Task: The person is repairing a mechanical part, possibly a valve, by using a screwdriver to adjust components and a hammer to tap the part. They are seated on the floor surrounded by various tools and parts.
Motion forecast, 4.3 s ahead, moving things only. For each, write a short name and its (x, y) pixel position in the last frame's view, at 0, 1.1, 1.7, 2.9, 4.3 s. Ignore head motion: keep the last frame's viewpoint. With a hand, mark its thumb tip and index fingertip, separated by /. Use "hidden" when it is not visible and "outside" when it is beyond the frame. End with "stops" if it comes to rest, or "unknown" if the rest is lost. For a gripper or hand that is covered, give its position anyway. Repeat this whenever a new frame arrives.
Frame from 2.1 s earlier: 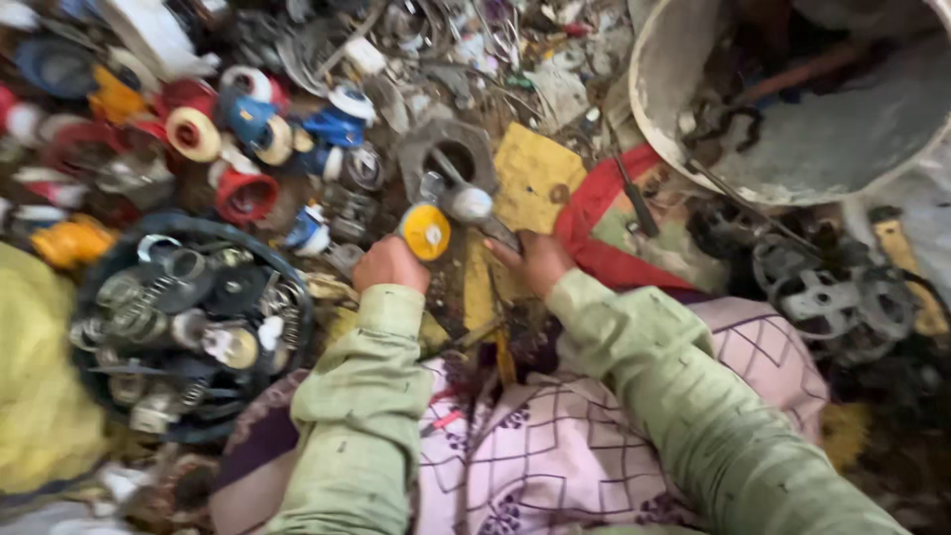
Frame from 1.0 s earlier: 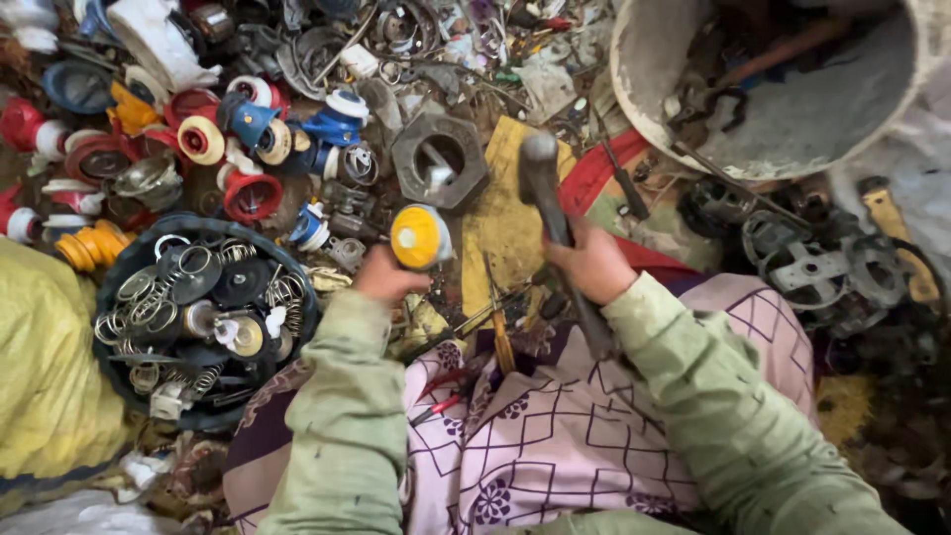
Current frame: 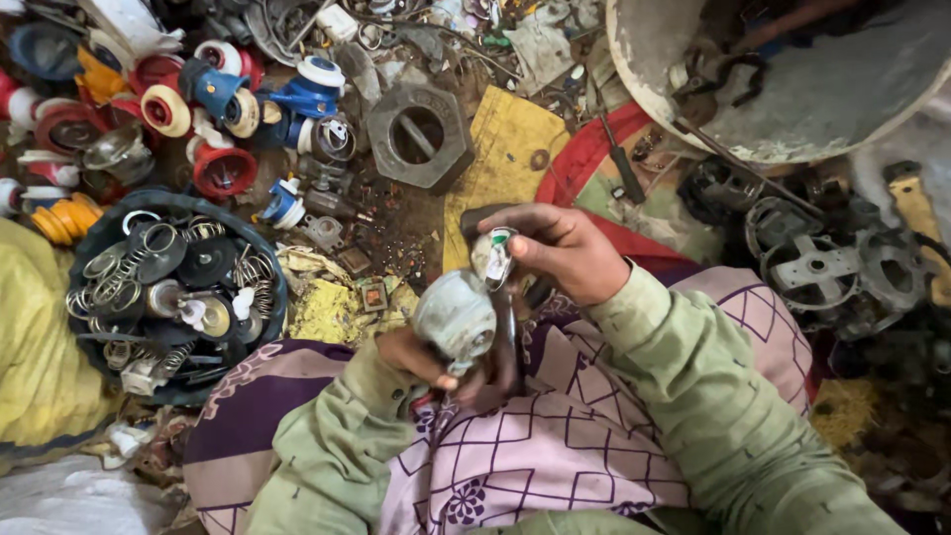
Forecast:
grey metal valve with yellow cap: (455, 317) (490, 292) (472, 284) (468, 285) (484, 310)
left hand: (446, 389)/(504, 337) (480, 270)/(509, 298) (439, 250)/(492, 279) (452, 262)/(484, 294) (480, 300)/(488, 305)
right hand: (513, 242)/(485, 226) (533, 213)/(532, 237) (520, 240)/(518, 223) (535, 257)/(524, 221) (520, 243)/(508, 216)

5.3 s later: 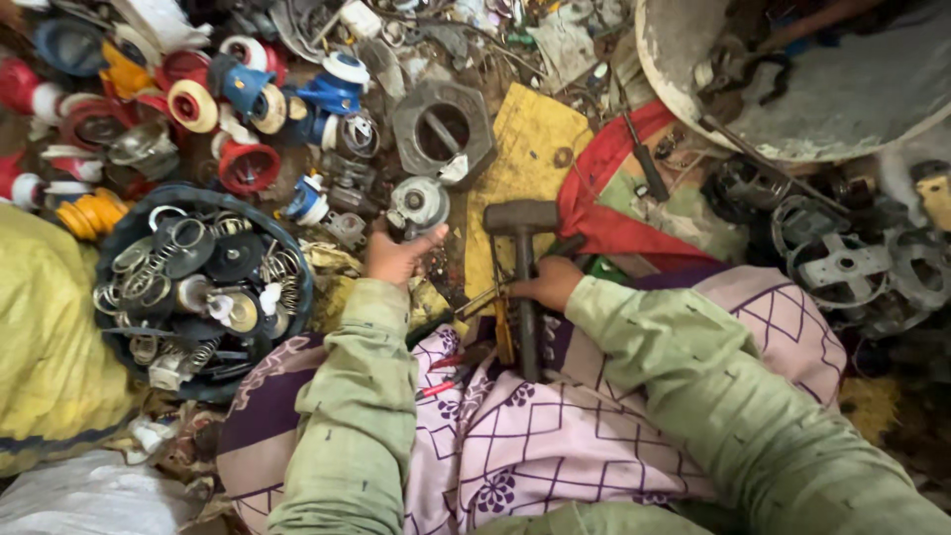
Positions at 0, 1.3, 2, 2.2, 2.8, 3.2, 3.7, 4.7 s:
steel hammer with dark handle: (523, 253) (523, 131) (462, 151) (603, 130) (620, 64) (452, 150) (521, 153) (507, 168)
grey metal valve with yellow cap: (418, 207) (422, 195) (436, 194) (437, 193) (443, 197) (436, 203) (437, 201) (461, 191)
left hand: (443, 228)/(423, 211) (424, 210)/(401, 194) (441, 222)/(396, 203) (443, 219)/(401, 203) (445, 214)/(414, 206) (445, 217)/(428, 212) (457, 222)/(450, 228) (470, 206)/(464, 203)
right hand: (491, 290)/(531, 284) (541, 184)/(554, 197) (503, 207)/(517, 217) (505, 208)/(515, 183) (606, 156)/(600, 188) (469, 187)/(504, 216) (516, 184)/(513, 145) (507, 169)/(532, 197)

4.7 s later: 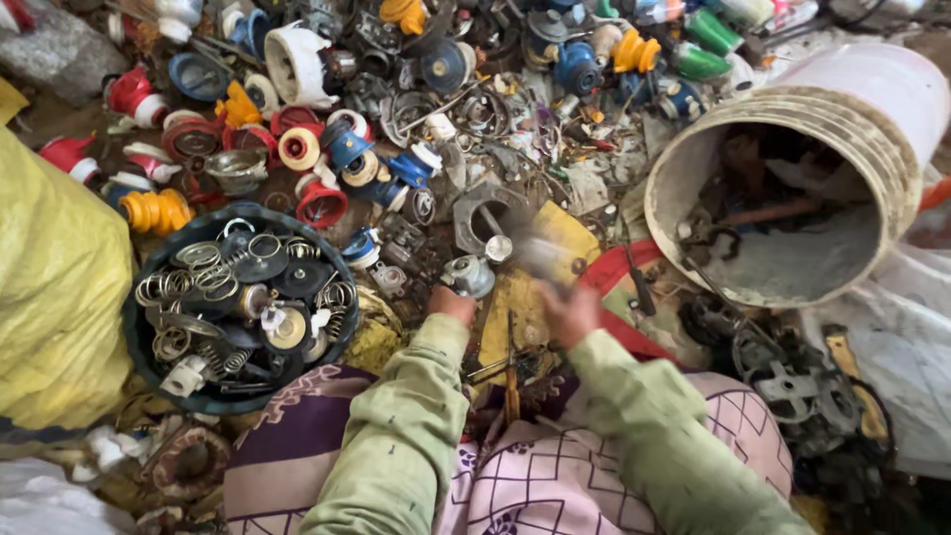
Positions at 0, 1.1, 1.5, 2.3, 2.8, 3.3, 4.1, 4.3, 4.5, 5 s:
steel hammer with dark handle: (544, 260) (538, 250) (717, 275) (673, 295) (682, 300) (670, 303) (637, 285) (628, 281) (618, 281) (566, 309)
grey metal valve with yellow cap: (468, 276) (464, 280) (465, 279) (454, 270) (457, 278) (443, 282) (447, 285) (450, 285) stops
left hand: (474, 292)/(467, 288) (471, 298)/(469, 294) (472, 302)/(468, 300) (457, 281)/(420, 242) (475, 293)/(471, 308) (466, 291)/(411, 281) (453, 294)/(431, 302) (455, 289)/(435, 291) (462, 295)/(434, 280) (477, 305)/(441, 293)
right hand: (527, 265)/(536, 293) (544, 276)/(543, 306) (634, 282)/(594, 270) (665, 328)/(618, 322) (678, 347)/(609, 343) (664, 345)/(599, 345) (637, 338)/(582, 345) (625, 332)/(577, 343) (615, 328)/(573, 344) (563, 344)/(554, 338)

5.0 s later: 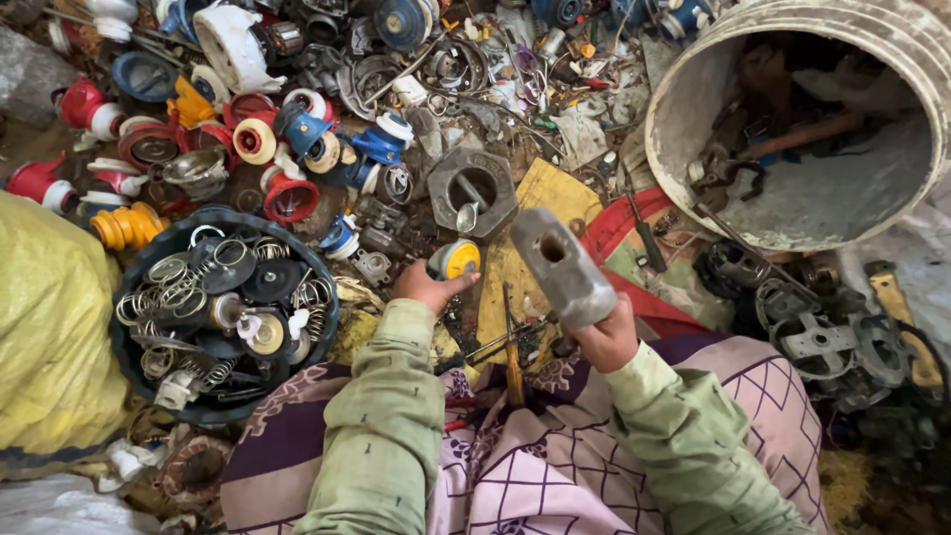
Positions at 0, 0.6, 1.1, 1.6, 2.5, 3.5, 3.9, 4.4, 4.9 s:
steel hammer with dark handle: (568, 273) (584, 262) (601, 248) (595, 244) (519, 235) (644, 194) (509, 219) (548, 231) (596, 176)
grey metal valve with yellow cap: (455, 262) (458, 260) (455, 256) (441, 248) (443, 251) (455, 260) (455, 259) (455, 258) (440, 248)
left hand: (479, 276)/(443, 267) (474, 262)/(446, 278) (484, 259)/(465, 249) (470, 261)/(420, 238) (472, 265)/(425, 247) (485, 273)/(478, 275) (478, 270)/(479, 272) (481, 270)/(484, 269) (446, 269)/(411, 229)
right hand: (567, 312)/(558, 305) (580, 304)/(568, 289) (600, 289)/(577, 313) (594, 289)/(576, 312) (532, 267)/(543, 294) (609, 243)/(588, 244) (517, 252)/(535, 279) (530, 256)/(536, 250) (594, 225)/(571, 257)

